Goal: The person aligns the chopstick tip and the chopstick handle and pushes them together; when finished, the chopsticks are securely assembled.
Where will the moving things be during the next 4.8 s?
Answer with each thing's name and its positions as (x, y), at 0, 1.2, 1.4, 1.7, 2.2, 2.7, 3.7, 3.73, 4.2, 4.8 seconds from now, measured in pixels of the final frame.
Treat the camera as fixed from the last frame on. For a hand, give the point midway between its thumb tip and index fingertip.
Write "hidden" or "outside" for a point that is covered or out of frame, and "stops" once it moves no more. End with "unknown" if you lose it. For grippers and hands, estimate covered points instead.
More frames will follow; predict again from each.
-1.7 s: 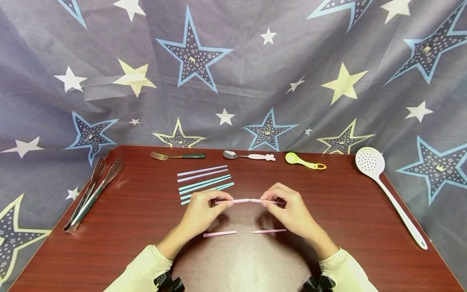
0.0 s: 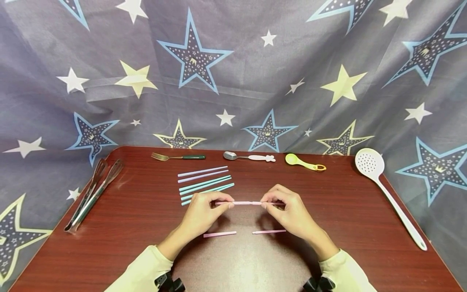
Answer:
pink chopstick handle: (233, 203) (232, 200) (232, 200) (232, 201) (233, 203) (232, 203) (211, 206) (210, 206) (203, 202) (200, 204)
pink chopstick tip: (266, 203) (264, 201) (264, 200) (263, 201) (263, 201) (263, 202) (244, 204) (243, 204) (232, 196) (228, 197)
left hand: (230, 202) (228, 201) (228, 201) (230, 202) (231, 203) (226, 203) (192, 207) (192, 207) (186, 204) (183, 206)
right hand: (256, 204) (256, 202) (256, 201) (256, 201) (255, 202) (255, 202) (262, 203) (262, 204) (265, 219) (264, 228)

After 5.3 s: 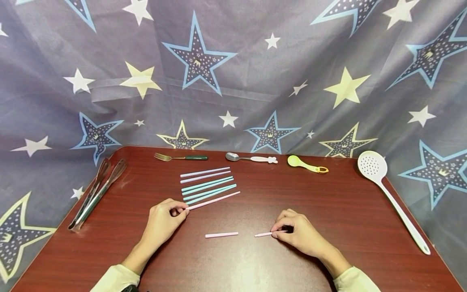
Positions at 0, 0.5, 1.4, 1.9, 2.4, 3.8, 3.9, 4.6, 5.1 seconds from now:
pink chopstick handle: (222, 234) (222, 234) (221, 235) (222, 222) (227, 204) (233, 210) stops
pink chopstick tip: (271, 234) (271, 233) (270, 233) (276, 222) (276, 206) (266, 211) stops
left hand: (183, 208) (186, 208) (214, 234) (215, 222) (220, 204) (224, 210) stops
right hand: (267, 233) (267, 233) (266, 233) (271, 222) (273, 207) (262, 211) stops

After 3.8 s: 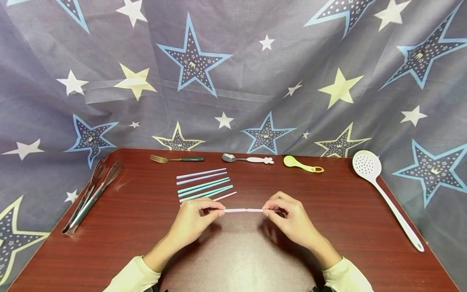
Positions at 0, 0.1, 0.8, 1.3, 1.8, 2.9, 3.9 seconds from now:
pink chopstick handle: (229, 211) (229, 211) (230, 213) (230, 211) (216, 208) (199, 210) (199, 211)
pink chopstick tip: (262, 211) (262, 211) (262, 211) (260, 210) (248, 207) (226, 199) (225, 199)
left hand: (220, 211) (220, 211) (223, 213) (222, 212) (210, 208) (183, 214) (182, 217)
right hand: (258, 211) (258, 211) (258, 213) (256, 211) (251, 206) (232, 194) (230, 194)

